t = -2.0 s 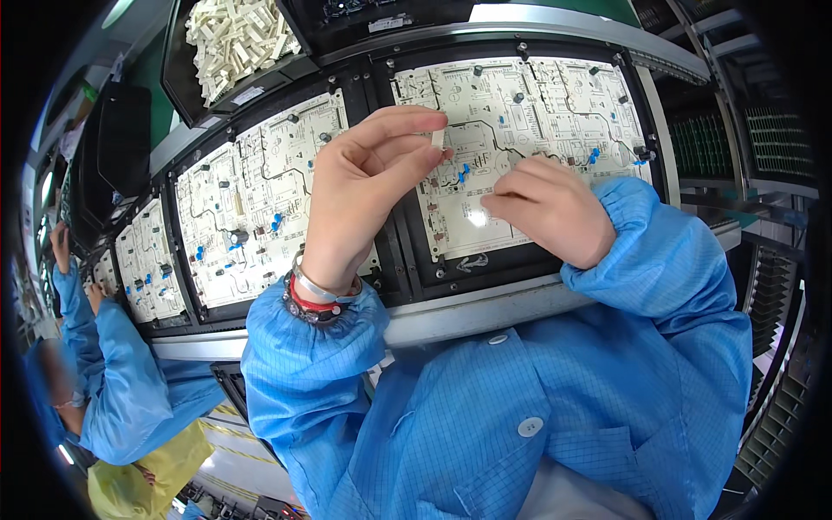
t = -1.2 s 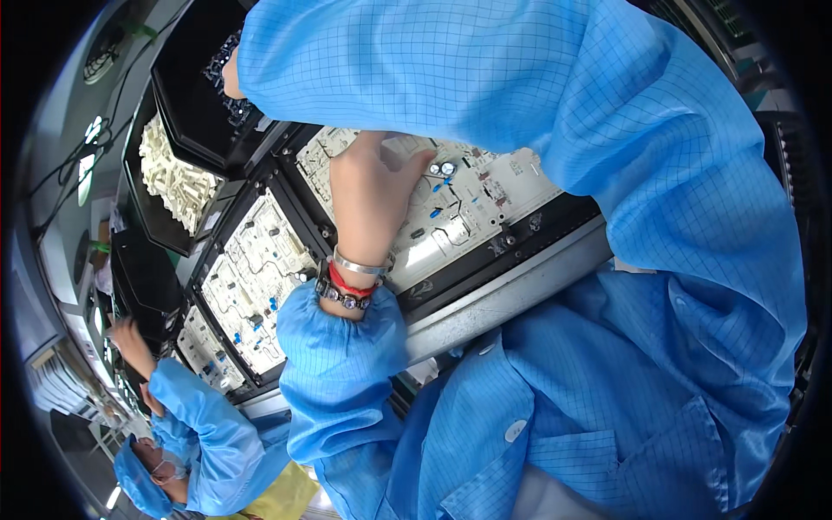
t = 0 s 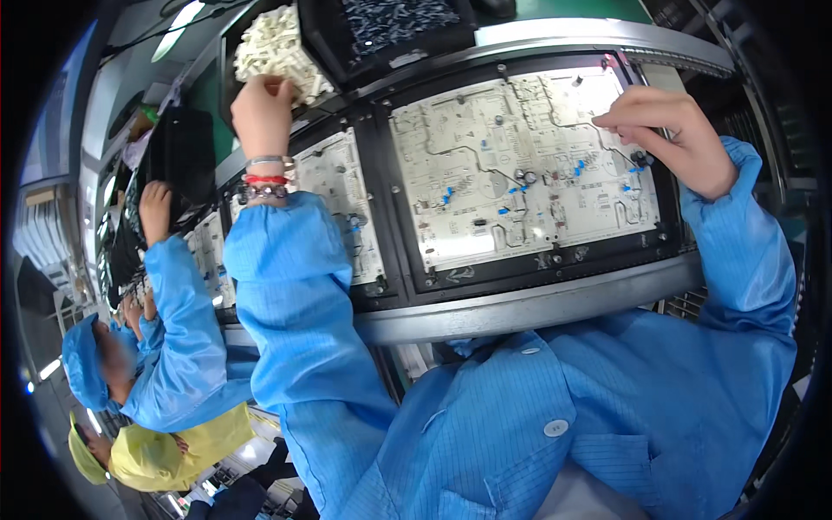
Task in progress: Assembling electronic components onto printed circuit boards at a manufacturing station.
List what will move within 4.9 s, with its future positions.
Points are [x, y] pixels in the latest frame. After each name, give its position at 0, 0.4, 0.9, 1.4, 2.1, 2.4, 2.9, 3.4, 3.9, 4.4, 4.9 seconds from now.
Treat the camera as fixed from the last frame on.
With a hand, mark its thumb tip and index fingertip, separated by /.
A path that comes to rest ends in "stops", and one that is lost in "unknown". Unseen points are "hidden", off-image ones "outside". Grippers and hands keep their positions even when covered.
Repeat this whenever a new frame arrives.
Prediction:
white plastic connector: hidden hidden hidden [586, 86] [613, 80] [618, 87] [614, 76] [619, 84] [587, 128] [584, 130] hidden
small black capacitor: [599, 125] [595, 177] [591, 196] [585, 197] hidden hidden hidden hidden [586, 195] [586, 195] hidden
left hand: [282, 81]/[276, 81] [270, 84]/[259, 76] [315, 49]/[323, 37] [576, 93]/[580, 73] [608, 81]/[609, 72] [612, 84]/[614, 78] [613, 83]/[608, 77] [620, 85]/[615, 79] [589, 146]/[597, 107] [586, 145]/[594, 105] [543, 157]/[564, 136]
right hand: [626, 134]/[601, 123] [606, 184]/[601, 175] [598, 205]/[599, 198] [593, 207]/[588, 196] [589, 210]/[584, 198] [583, 211]/[578, 197] [574, 203]/[573, 197] [573, 211]/[571, 202] [580, 244]/[564, 221] [579, 245]/[564, 223] [602, 232]/[579, 226]

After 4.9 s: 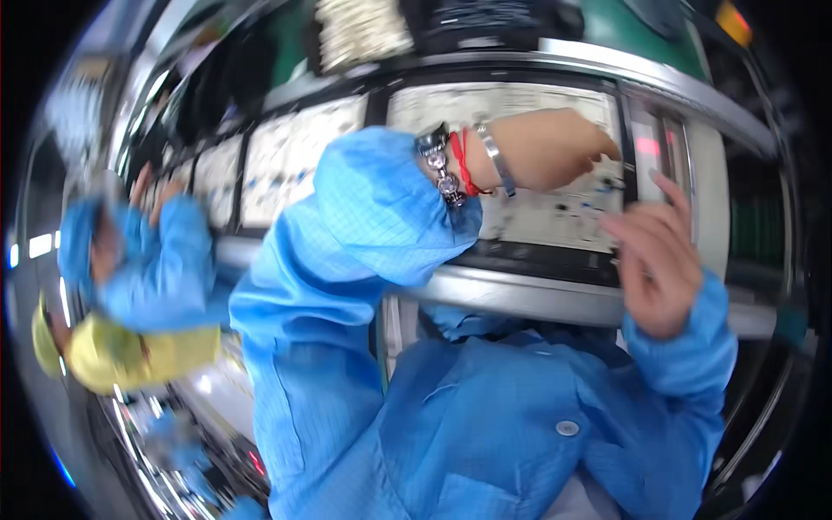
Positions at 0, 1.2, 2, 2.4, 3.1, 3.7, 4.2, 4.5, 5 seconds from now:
black slotted carrier pallet: hidden [293, 315] [708, 222] [692, 220] [692, 223] [650, 204] stops
white printed circuit board: hidden hidden hidden hidden hidden hidden hidden [780, 237] [711, 107]
left hand: [585, 164]/[610, 153] [228, 397]/[237, 395] [653, 189]/[658, 145] [646, 192]/[641, 154] [606, 314]/[694, 264] [531, 301]/[585, 276] [525, 295]/[566, 278] [527, 288]/[568, 271] [533, 278]/[569, 266]
right hand: [619, 246]/[599, 229] [326, 302]/[305, 276] [781, 279]/[780, 271] [770, 266]/[770, 260] [759, 278]/[771, 264] unknown

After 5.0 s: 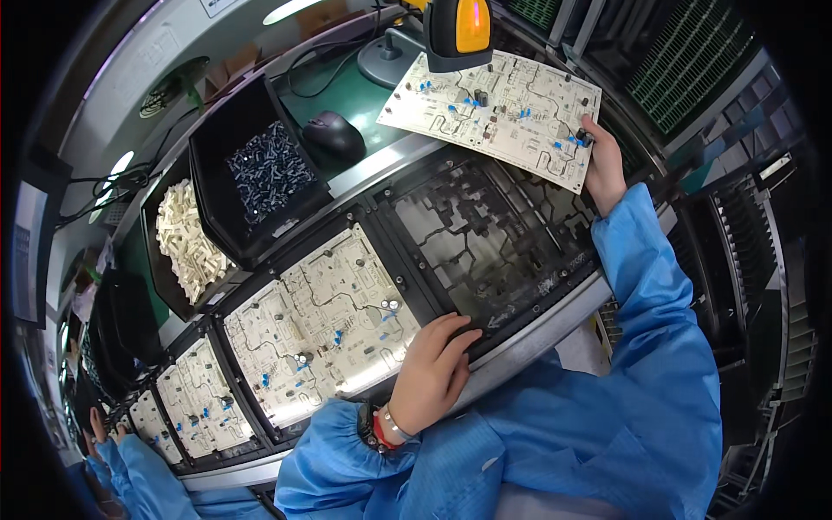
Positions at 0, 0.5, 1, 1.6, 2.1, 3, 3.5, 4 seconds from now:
white printed circuit board: [497, 110] [495, 101] [542, 143] [508, 220] [500, 219] stops
left hand: [461, 360]/[477, 332] [464, 354]/[480, 327] [468, 365]/[483, 329] [465, 329]/[471, 291] [473, 335]/[465, 297] [466, 327]/[460, 299] [466, 323]/[459, 300] [465, 320]/[458, 299]
right hand: [584, 116]/[566, 113] [577, 110]/[561, 107] [620, 134]/[598, 136] [573, 145]/[557, 139] [597, 176]/[581, 160] [577, 175]/[567, 165] [568, 171]/[565, 165] [566, 166]/[562, 164]

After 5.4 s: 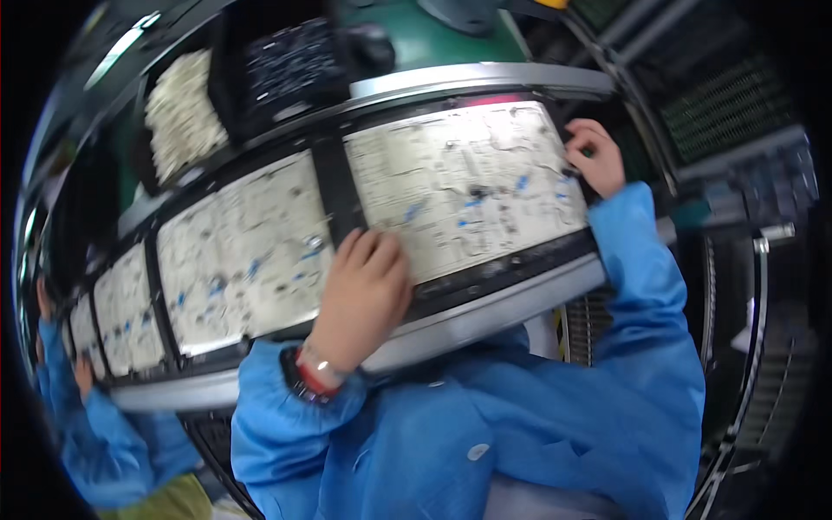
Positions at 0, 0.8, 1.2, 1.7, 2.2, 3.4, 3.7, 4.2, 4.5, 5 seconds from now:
left hand: [406, 283]/[404, 264] [396, 313]/[400, 257] [389, 311]/[405, 262] [398, 309]/[397, 266] [378, 297]/[397, 264] [343, 142]/[352, 125] [340, 143]/[346, 131] [342, 161]/[346, 136] [344, 160]/[348, 134] [328, 122]/[337, 110]
right hand: [568, 154]/[574, 150] [530, 275]/[513, 251] [534, 253]/[523, 247] [618, 214]/[609, 192] [610, 237]/[595, 223] [462, 114]/[460, 109] [475, 45]/[461, 35] [554, 100]/[554, 94] [556, 95]/[559, 93] [400, 31]/[382, 19]

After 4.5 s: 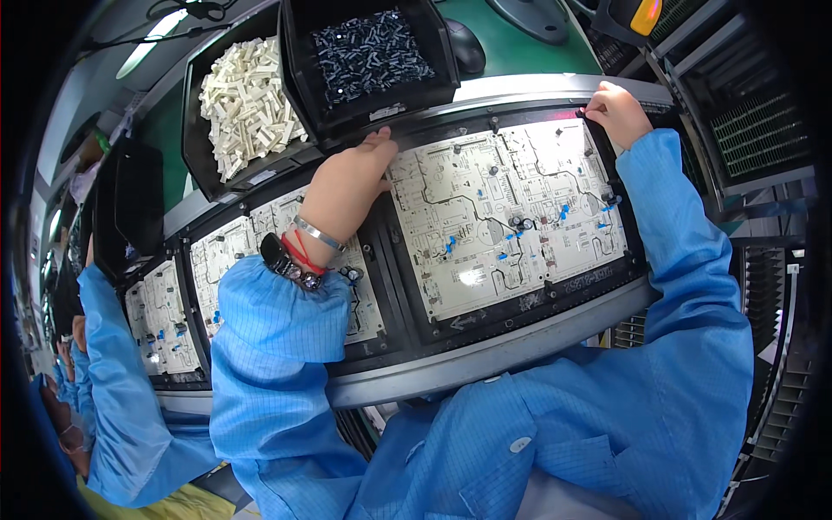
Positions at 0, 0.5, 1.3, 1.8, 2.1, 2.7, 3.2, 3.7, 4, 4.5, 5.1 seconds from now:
white plastic connector: hidden hidden [262, 89] [393, 189] [398, 200] [414, 207] [469, 251] [491, 220] [508, 194] [494, 195] [484, 191]
small black capacitor: hidden hidden hidden [456, 247] [468, 269] [478, 265] stops
left hand: [381, 184]/[385, 158] [366, 147]/[374, 134] [262, 95]/[257, 86] [391, 198]/[399, 174] [397, 217]/[402, 186] [412, 226]/[412, 191] [454, 282]/[469, 235] [485, 239]/[487, 200] [505, 209]/[508, 175] [494, 208]/[497, 180] [482, 208]/[500, 191]
right hand: [589, 112]/[592, 110] [436, 52]/[417, 38] [377, 60]/[371, 60] [469, 237]/[454, 231] [482, 268]/[473, 260] [493, 250]/[474, 234] [442, 108]/[440, 94] [435, 93]/[434, 80] [442, 77]/[444, 63] [417, 26]/[420, 16] [581, 114]/[575, 114]

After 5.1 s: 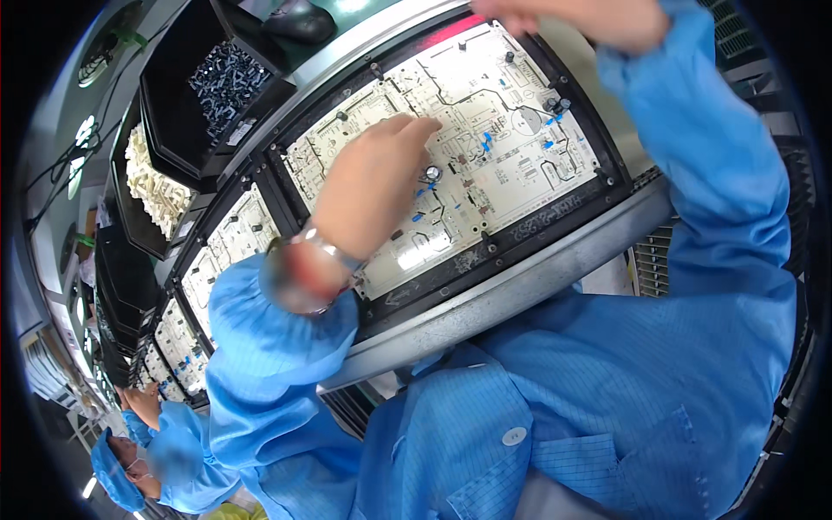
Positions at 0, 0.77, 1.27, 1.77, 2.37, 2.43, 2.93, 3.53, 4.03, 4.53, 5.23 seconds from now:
white plastic connector: hidden hidden [154, 171] [185, 97] outside [332, 6] outside [425, 44] [450, 96] [431, 99] [432, 98]
small black capacitor: hidden [485, 171] [462, 186] stops
left hand: [405, 158]/[421, 132] [164, 179]/[157, 164] [150, 171]/[147, 164] [155, 111]/[175, 98] [301, 9]/outside [318, 7]/outside outside [414, 56]/[421, 51] [445, 124]/[452, 70] [430, 129]/[435, 75] [429, 127]/[437, 73]
right hand: [470, 3]/[467, 5] [512, 170]/[503, 163] [529, 151]/[497, 133] [541, 40]/[520, 33] [532, 29]/[516, 27] [535, 27]/[519, 25] [534, 23]/[519, 21] [530, 25]/[510, 15] [521, 34]/[507, 25] [455, 119]/[462, 109] [456, 71]/[448, 69]

